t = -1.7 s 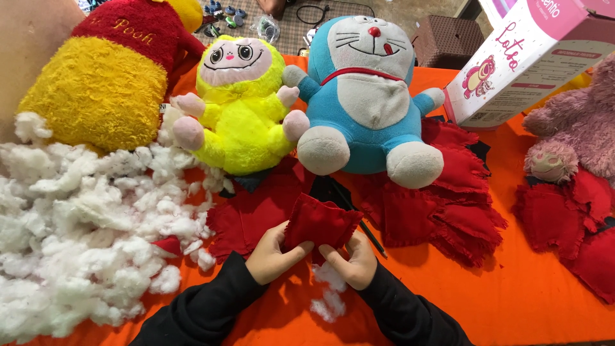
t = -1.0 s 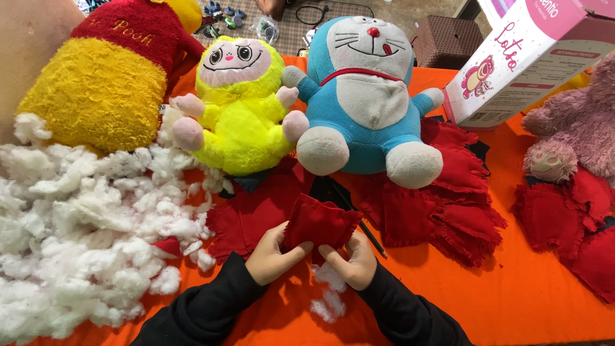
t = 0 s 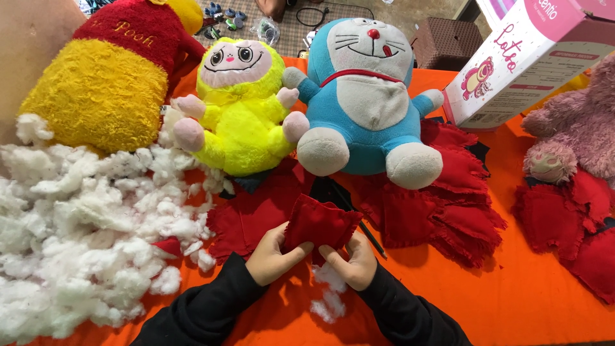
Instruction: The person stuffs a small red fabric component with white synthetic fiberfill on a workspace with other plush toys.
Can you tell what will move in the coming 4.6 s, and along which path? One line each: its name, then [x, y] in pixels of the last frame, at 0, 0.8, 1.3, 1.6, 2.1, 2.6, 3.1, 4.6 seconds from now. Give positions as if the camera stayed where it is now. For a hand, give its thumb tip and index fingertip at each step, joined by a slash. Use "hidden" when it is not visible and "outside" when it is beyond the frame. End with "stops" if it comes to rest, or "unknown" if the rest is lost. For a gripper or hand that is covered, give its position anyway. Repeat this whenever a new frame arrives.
small red fabric pouch: [320, 226] [316, 240] [316, 232] [298, 224] [295, 223] [296, 222] [309, 233] [309, 237]
left hand: [307, 248]/[314, 232] [307, 251]/[314, 239] [306, 247]/[312, 226] [287, 221]/[293, 212] [296, 228]/[301, 221] [295, 225]/[298, 229] [310, 241]/[314, 229] [310, 247]/[317, 230]
right hand: [324, 251]/[319, 240] [317, 261]/[314, 245] [330, 246]/[336, 226] [324, 248]/[323, 237] [324, 246]/[323, 221] [322, 245]/[320, 230] [316, 252]/[315, 240] [312, 262]/[307, 223]

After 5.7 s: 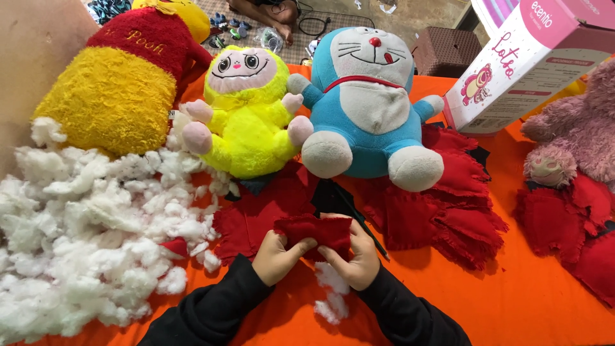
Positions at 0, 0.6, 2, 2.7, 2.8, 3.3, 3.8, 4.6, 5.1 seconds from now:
left hand: [310, 243]/[316, 232] [313, 245]/[309, 229] [314, 249]/[311, 243] [316, 251]/[313, 244] [314, 252]/[313, 243] [316, 248]/[315, 235] [312, 249]/[313, 236] [307, 237]/[311, 233] [305, 231]/[307, 235]
right hand: [321, 251]/[319, 238] [320, 255]/[318, 238] [321, 258]/[324, 225] [320, 257]/[324, 225] [321, 258]/[326, 225] [325, 255]/[326, 228] [322, 263]/[315, 223] [321, 254]/[323, 251] [322, 253]/[331, 241]

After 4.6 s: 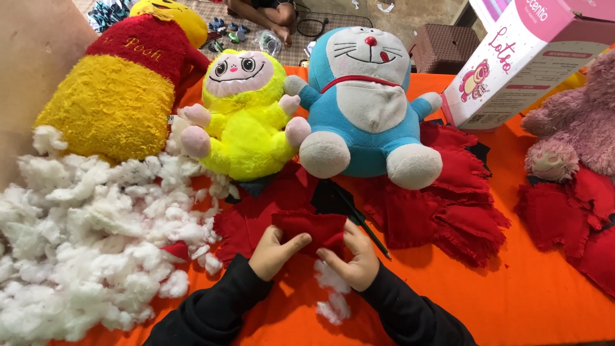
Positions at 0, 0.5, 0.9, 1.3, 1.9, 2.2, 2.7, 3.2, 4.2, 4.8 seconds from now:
small red fabric pouch: [310, 232] [308, 228] [307, 226] [315, 228] [311, 223] [303, 219] [307, 223] [300, 216] [305, 220] [306, 220]
left hand: [306, 237]/[310, 234] [304, 232]/[307, 236] [303, 232]/[307, 227] [306, 244]/[306, 228] [309, 242]/[312, 231] [303, 235]/[310, 230] [310, 242]/[313, 230] [306, 235]/[309, 221] [309, 241]/[312, 228] [308, 241]/[311, 229]
right hand: [320, 254]/[322, 251] [320, 253]/[329, 241] [318, 256]/[317, 238] [323, 252]/[324, 232] [323, 249]/[319, 237] [322, 254]/[323, 241] [321, 252]/[322, 233] [321, 248]/[324, 239] [322, 256]/[315, 238] [327, 251]/[315, 231]

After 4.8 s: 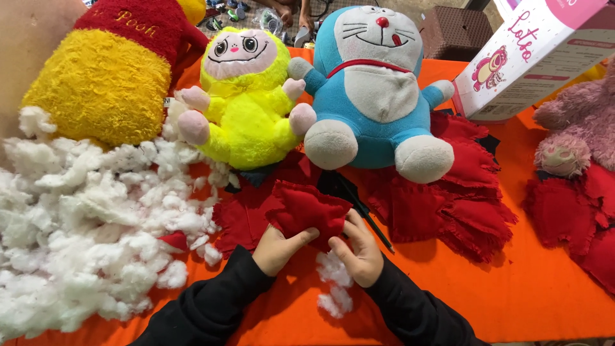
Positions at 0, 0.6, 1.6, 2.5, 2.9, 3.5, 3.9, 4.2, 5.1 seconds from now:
small red fabric pouch: [309, 211] [323, 228] [327, 218] [329, 223] [332, 223] [325, 216] [329, 214] [336, 204] [332, 209]
left hand: [311, 232]/[315, 220] [317, 238]/[319, 216] [319, 231]/[315, 222] [330, 222]/[329, 219] [336, 231]/[332, 221] [328, 214]/[322, 213] [333, 230]/[328, 222] [330, 233]/[326, 222] [328, 226]/[325, 220]
right hand: [332, 244]/[320, 223] [340, 237]/[338, 225] [339, 230]/[340, 223] [337, 228]/[346, 206] [341, 230]/[348, 226] [337, 232]/[339, 215] [337, 234]/[339, 212] [334, 227]/[343, 218] [335, 228]/[337, 224]

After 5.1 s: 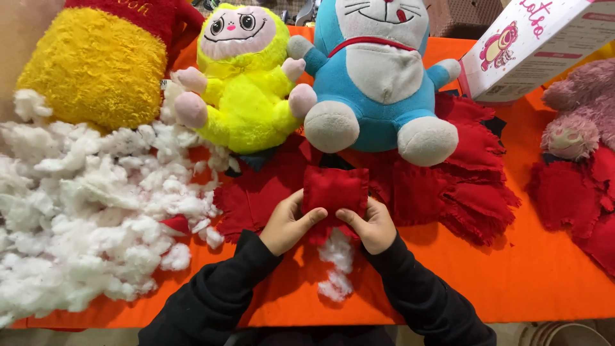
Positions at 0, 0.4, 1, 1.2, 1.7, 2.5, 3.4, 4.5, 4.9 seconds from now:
small red fabric pouch: [335, 193] [325, 218] [358, 206] [493, 200] [427, 192] [409, 191] stops
small white fiberfill tuft: [336, 263] [336, 263] [336, 263] [336, 263] [336, 263] [336, 263] [335, 238] [336, 233] [325, 213]
left hand: [331, 210]/[327, 204] [331, 210]/[319, 227] [302, 196]/[322, 212] [293, 188]/[315, 197] [305, 194]/[325, 207] [287, 182]/[298, 175] [189, 153]/[178, 141] [344, 251]/[338, 207] [325, 214]/[326, 195]
right hand: [338, 212]/[339, 209] [335, 216]/[334, 222] [376, 192]/[375, 192] [521, 216]/[519, 204] [406, 204]/[420, 172] [388, 224]/[399, 191] [338, 226]/[339, 191] [352, 203]/[344, 212] [338, 226]/[333, 193]

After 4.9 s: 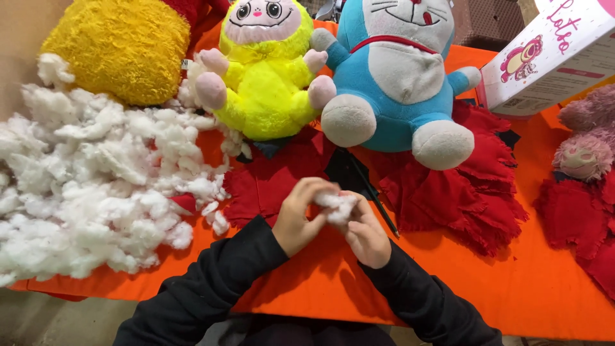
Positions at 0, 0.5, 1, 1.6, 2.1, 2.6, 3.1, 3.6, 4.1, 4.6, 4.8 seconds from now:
small white fiberfill tuft: [336, 206] [340, 214] [349, 197] [348, 205] [328, 206] [318, 205] [338, 211] [341, 206] [349, 208] [341, 202] [344, 202]
left hand: [334, 208]/[337, 189] [335, 224]/[335, 199] [324, 210]/[322, 205] [341, 215]/[339, 209] [335, 205]/[335, 199] [331, 209]/[335, 213] [331, 219]/[340, 197] [348, 226]/[350, 206] [346, 217]/[340, 217] [342, 214]/[336, 214] [341, 215]/[334, 215]
right hand: [345, 221]/[343, 189] [340, 217]/[341, 210] [376, 194]/[377, 191] [367, 200]/[365, 192] [352, 210]/[345, 205] [327, 219]/[325, 199] [343, 220]/[338, 199] [349, 212]/[339, 215] [375, 196]/[371, 196] [361, 210]/[351, 205] [365, 205]/[357, 199]

